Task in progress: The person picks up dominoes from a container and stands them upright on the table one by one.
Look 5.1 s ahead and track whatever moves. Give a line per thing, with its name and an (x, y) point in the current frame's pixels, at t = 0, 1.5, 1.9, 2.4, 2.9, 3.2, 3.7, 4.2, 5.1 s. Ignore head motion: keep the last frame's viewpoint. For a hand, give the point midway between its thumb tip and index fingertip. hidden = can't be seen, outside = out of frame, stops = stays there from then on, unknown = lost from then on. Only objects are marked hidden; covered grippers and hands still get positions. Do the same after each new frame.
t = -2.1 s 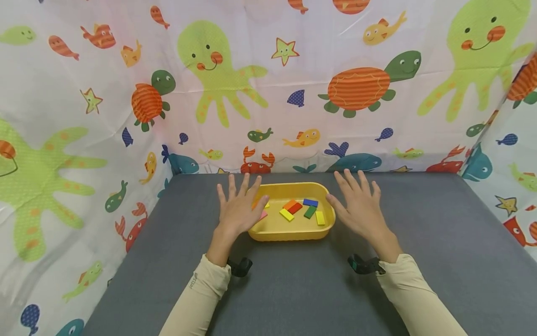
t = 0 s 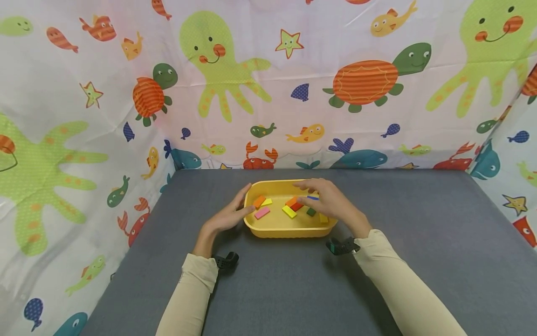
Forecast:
yellow plastic tray: (290, 209) (291, 216) (292, 221) stops
yellow domino: (267, 202) (267, 202) (267, 202) (267, 202) (267, 202) (267, 202) (267, 202) (267, 202) (259, 211)
left hand: (255, 195) (256, 204) stops
right hand: (298, 192) (324, 205) (325, 210) (315, 200) (290, 204) (283, 205) (272, 209) (269, 214) (266, 211)

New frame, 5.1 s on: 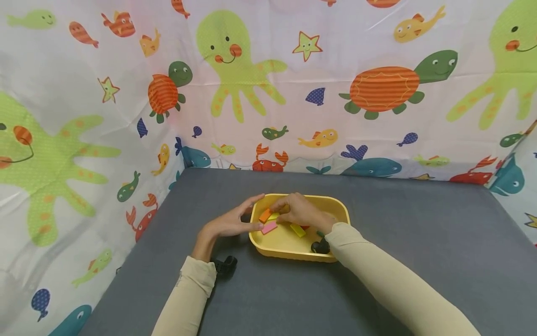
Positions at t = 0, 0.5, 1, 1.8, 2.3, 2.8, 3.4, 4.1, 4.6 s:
yellow domino: (274, 217) (274, 218) (274, 220) (274, 223) (280, 220) (319, 186) (367, 203) (368, 211) (369, 212)
right hand: (275, 215) (277, 217) (278, 219) (276, 224) (282, 219) (320, 189) (366, 207) (369, 215) (370, 214)

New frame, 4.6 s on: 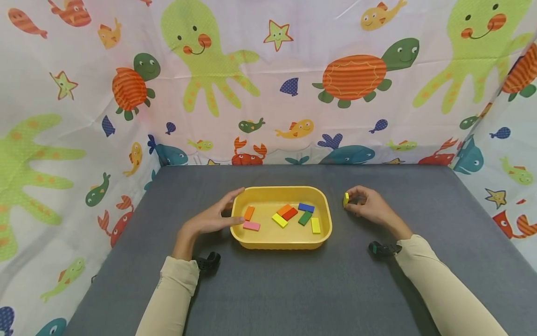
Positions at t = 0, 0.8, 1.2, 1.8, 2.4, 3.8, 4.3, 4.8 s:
yellow domino: (279, 220) (279, 220) (279, 220) (276, 220) (269, 215) (261, 217) stops
right hand: (347, 202) (333, 180) (300, 183) (278, 215) (272, 212) (266, 211) (263, 214) (262, 217)

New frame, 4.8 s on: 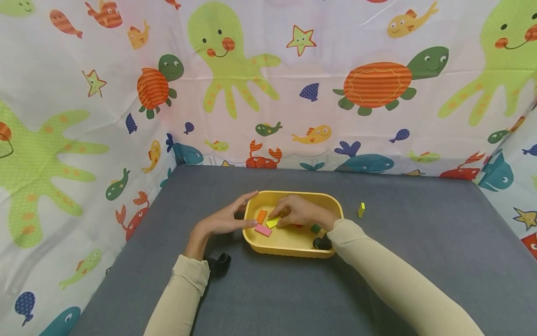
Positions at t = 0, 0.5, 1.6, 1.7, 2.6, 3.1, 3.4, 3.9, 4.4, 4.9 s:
yellow domino: (274, 222) (275, 222) (336, 183) (344, 185) (374, 206) (372, 209) stops
right hand: (275, 221) (277, 222) (336, 186) (344, 188) (371, 210) (371, 213) (371, 212) (367, 205) (339, 187) (307, 199)

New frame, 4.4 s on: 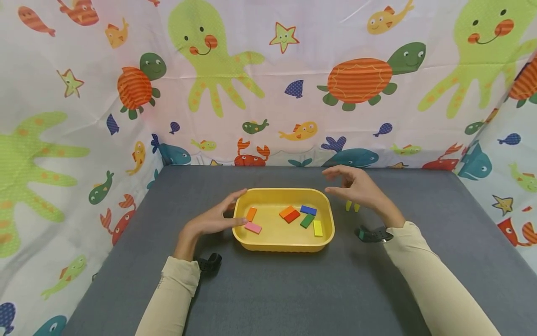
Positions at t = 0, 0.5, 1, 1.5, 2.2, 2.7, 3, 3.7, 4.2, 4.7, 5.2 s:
orange domino: (286, 212) (286, 212) (286, 212) (277, 213) (270, 213) (267, 213) (267, 213) (265, 214) (265, 214) stops
right hand: (325, 183) (295, 195) (293, 210) (284, 212) (279, 213) (272, 211) (271, 210) (267, 213) (267, 213) (268, 214) (266, 218)

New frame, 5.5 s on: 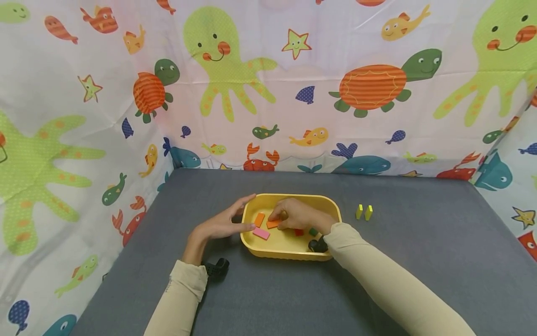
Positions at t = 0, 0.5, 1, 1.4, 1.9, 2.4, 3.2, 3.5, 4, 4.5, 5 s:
orange domino: (274, 224) (282, 214) (307, 197) (334, 194) (375, 190) (382, 207) (379, 212) (379, 211) (378, 213) (378, 213) hidden
right hand: (275, 223) (284, 215) (307, 199) (334, 196) (374, 194) (381, 209) (378, 215) (377, 215) (378, 204) (352, 193) (320, 194)

